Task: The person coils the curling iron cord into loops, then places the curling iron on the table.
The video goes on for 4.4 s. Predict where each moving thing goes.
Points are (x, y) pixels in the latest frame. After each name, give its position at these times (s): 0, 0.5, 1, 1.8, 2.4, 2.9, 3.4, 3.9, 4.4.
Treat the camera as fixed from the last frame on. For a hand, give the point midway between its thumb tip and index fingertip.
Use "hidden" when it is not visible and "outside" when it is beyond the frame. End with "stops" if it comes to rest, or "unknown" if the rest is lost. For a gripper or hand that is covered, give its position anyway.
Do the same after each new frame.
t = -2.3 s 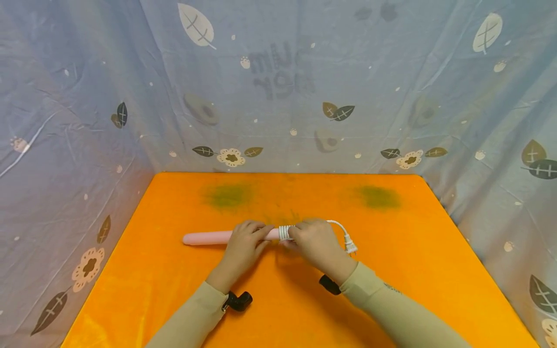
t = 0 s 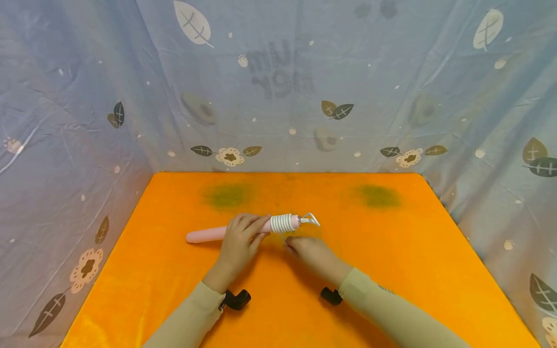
pink curling iron with white cord: (250, 229) (249, 227) (250, 234) (263, 241) (261, 234) (256, 228) (252, 225) (253, 220) (252, 220)
left hand: (271, 227) (272, 225) (276, 235) (284, 249) (281, 237) (277, 227) (276, 223) (277, 217) (276, 216)
right hand: (290, 252) (284, 256) (291, 248) (296, 227) (293, 226) (293, 241) (289, 246) (284, 235) (285, 240)

